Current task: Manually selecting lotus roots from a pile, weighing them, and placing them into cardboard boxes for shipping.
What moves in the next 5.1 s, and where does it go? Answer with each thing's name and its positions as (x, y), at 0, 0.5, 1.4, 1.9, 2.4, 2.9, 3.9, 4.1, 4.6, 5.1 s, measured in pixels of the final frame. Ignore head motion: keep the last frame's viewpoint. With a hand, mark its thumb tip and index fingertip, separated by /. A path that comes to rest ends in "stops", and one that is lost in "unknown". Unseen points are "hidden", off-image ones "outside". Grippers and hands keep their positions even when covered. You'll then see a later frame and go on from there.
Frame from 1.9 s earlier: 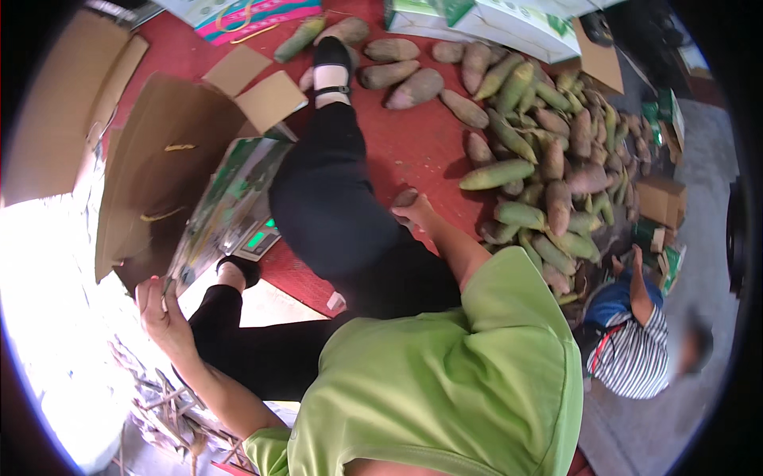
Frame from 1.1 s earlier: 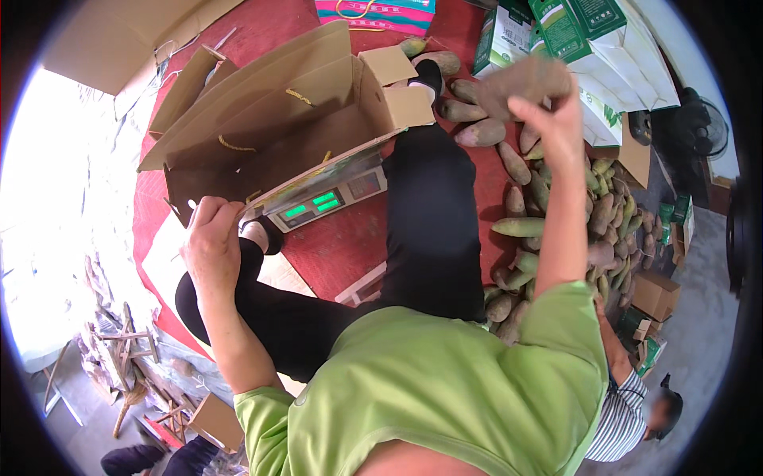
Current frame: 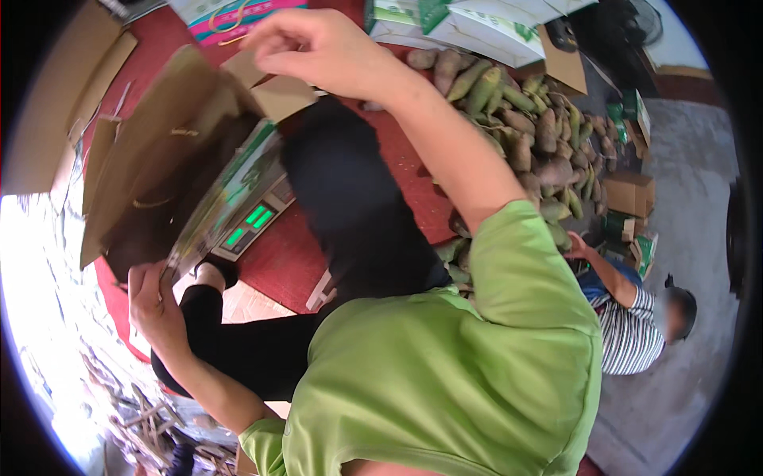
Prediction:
green and white carton with brown end flaps: (191, 173) (194, 171) (178, 174) (171, 188) (167, 181) (184, 181) (187, 183) (186, 186) (171, 201) (160, 213)
long pale green root: (465, 170) (465, 170) (435, 126) (239, 4) (167, 205) hidden hidden hidden (189, 224) hidden
plump green root: (488, 203) (488, 203) (488, 203) (488, 203) (488, 203) (488, 203) (426, 211) (425, 195) (422, 146) (155, 138)
left hand: (162, 274)/(162, 264) (159, 272)/(157, 265) (172, 274)/(170, 264) (175, 282)/(176, 264) (172, 277)/(171, 262) (165, 276)/(166, 265) (161, 277)/(161, 265) (170, 276)/(169, 265) (175, 278)/(175, 267) (178, 273)/(178, 259)
right hand: (265, 81)/(249, 63) (435, 178)/(431, 158) (434, 136)/(438, 107) (259, 26)/outside (197, 202)/(174, 185) (297, 103)/(286, 75) (426, 226)/(440, 204) (417, 228)/(433, 210) (422, 165)/(423, 146) (243, 114)/(193, 64)

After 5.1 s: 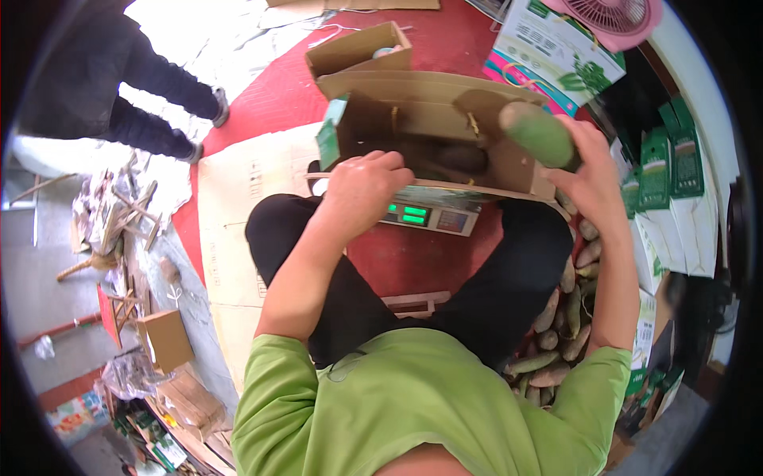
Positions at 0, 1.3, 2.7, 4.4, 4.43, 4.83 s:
green and white carton with brown end flaps: (435, 143) (460, 149) (455, 145) (455, 155) (457, 152) (457, 149)
plump green root: (539, 133) hidden (439, 152) stops
left hand: (392, 183)/(404, 177) (383, 166)/(389, 158) (396, 177)/(403, 173) (376, 169)/(384, 161) (374, 169)/(382, 161) (367, 159)/(374, 148)
right hand: (548, 172)/(560, 121) (519, 333)/(522, 331) (533, 356)/(532, 359) (581, 235)/(586, 217) (576, 247)/(581, 231) (488, 333)/(490, 332)

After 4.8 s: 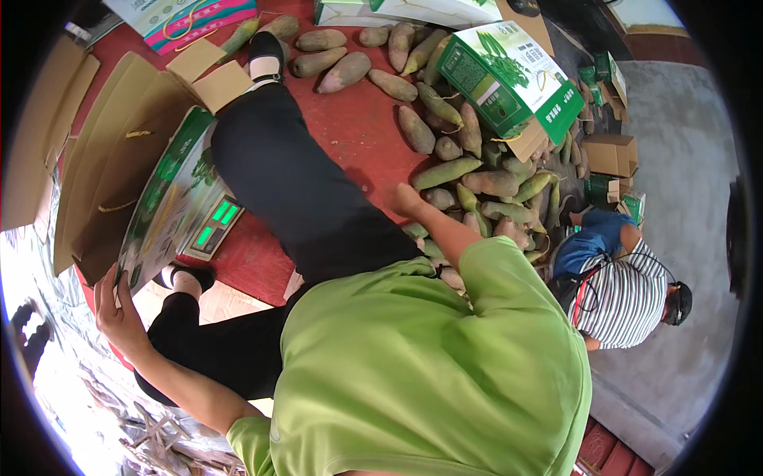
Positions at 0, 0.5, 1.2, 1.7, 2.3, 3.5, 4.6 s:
green and white carton with brown end flaps: (149, 173) (143, 179) (136, 189) (120, 190) (133, 180) (141, 176) (111, 200)
tapered brown root: (491, 183) (495, 174) (460, 178) (172, 33) hidden hidden (179, 166)
long dark green root: (446, 173) (446, 173) (446, 173) (446, 173) hidden (442, 178) (418, 117)
left hand: (120, 279)/(114, 267) (119, 279)/(112, 268) (130, 274)/(122, 258) (142, 285)/(135, 262) (126, 280)/(124, 263) (108, 275)/(107, 263) (150, 286)/(134, 276)
right hand: (392, 201)/(393, 198) (484, 181)/(484, 170) (465, 189)/(469, 160) (240, 64)/outside (231, 68)/(230, 44) (472, 174)/(489, 161) (434, 122)/(438, 100)

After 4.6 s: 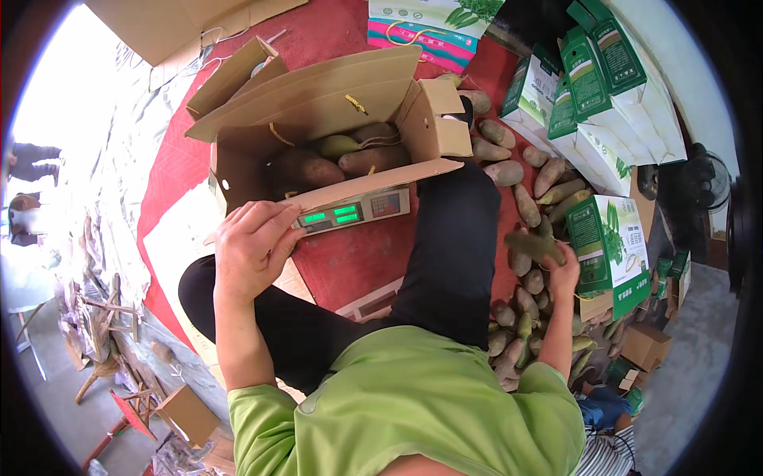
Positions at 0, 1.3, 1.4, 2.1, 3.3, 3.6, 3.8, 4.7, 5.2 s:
green and white carton with brown end flaps: (328, 137) (348, 145) (345, 141) (332, 137) (340, 143) (338, 143) (334, 147) (336, 159) (336, 159)
long dark green root: (533, 246) (356, 132) stops
pointed reddish brown root: (561, 276) (561, 276) (561, 276) (565, 271) (511, 239) (531, 175) (478, 110) hidden hidden
left hand: (301, 232)/(295, 212) (255, 199)/(262, 186) (249, 197)/(255, 184) (212, 181)/(218, 168) (269, 199)/(264, 185) (289, 223)/(276, 205) (290, 225)/(277, 208) (250, 194)/(246, 181) (255, 191)/(253, 180)
right hand: (548, 260)/(559, 245) (497, 234)/(500, 223) (479, 266)/(482, 258) (547, 283)/(565, 286) (513, 247)/(511, 242) (537, 195)/(535, 178) (501, 149)/(495, 110) (485, 71)/(480, 68) (465, 72)/(462, 68)

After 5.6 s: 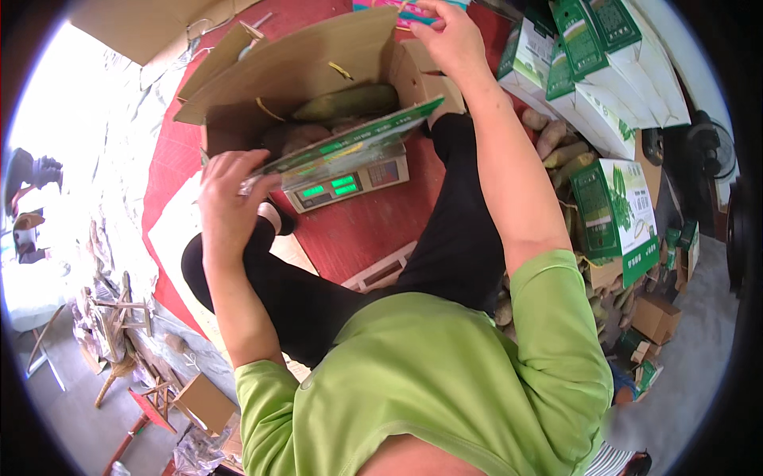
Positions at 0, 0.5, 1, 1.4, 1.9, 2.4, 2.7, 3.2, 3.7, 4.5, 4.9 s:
green and white carton with brown end flaps: (316, 113) (309, 114) (201, 155) (141, 283) (234, 361) (243, 362) hidden hidden hidden hidden hidden
green and white carton with green end flaps: (615, 214) (615, 214) (615, 214) (615, 214) (615, 214) (615, 214) (615, 214) (615, 214) (625, 222) (661, 242) (674, 126)
left hand: (268, 175)/(262, 157) (270, 173)/(268, 174) (173, 234)/(170, 238) (153, 347)/(151, 346) (206, 388)/(205, 385) (193, 337)/(194, 333) (245, 256)/(257, 247) (329, 179)/(336, 173) (319, 183)/(324, 175) (328, 186)/(332, 177) (317, 188)/(320, 177)
right hand: (417, 23)/(425, 8) (378, 19)/(373, 13) (195, 42)/(195, 41) (124, 207)/(126, 201) (211, 325)/(208, 314) (200, 208)/(203, 201) (546, 141)/(540, 138) (577, 229)/(590, 239) (585, 226)/(591, 235) (696, 298)/(701, 279) unknown

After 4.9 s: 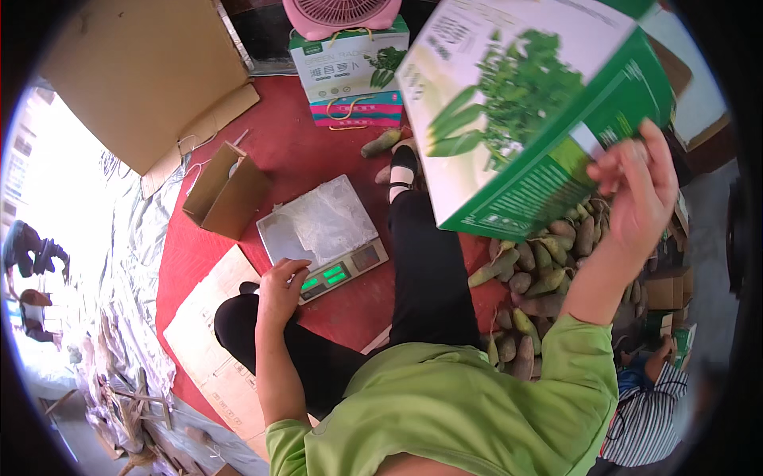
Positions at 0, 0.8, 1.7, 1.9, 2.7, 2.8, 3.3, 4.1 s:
green and white carton with green end flaps: (531, 119) (258, 197) (281, 209) (278, 211) (284, 210) (293, 213) (302, 213) (297, 203)
left hand: (305, 271)/(307, 264) (244, 264)/(216, 244) (254, 256)/(257, 253) (253, 260)/(255, 256) (255, 263)/(257, 256) (252, 263)/(254, 256) (252, 261)/(250, 250) (255, 267)/(256, 261)
right hand: (630, 149)/(627, 113) (356, 202)/(348, 194) (365, 177)/(363, 169) (357, 165)/(357, 153) (318, 174)/(315, 165) (344, 162)/(339, 154) (471, 255)/(470, 252) (458, 311)/(456, 306)

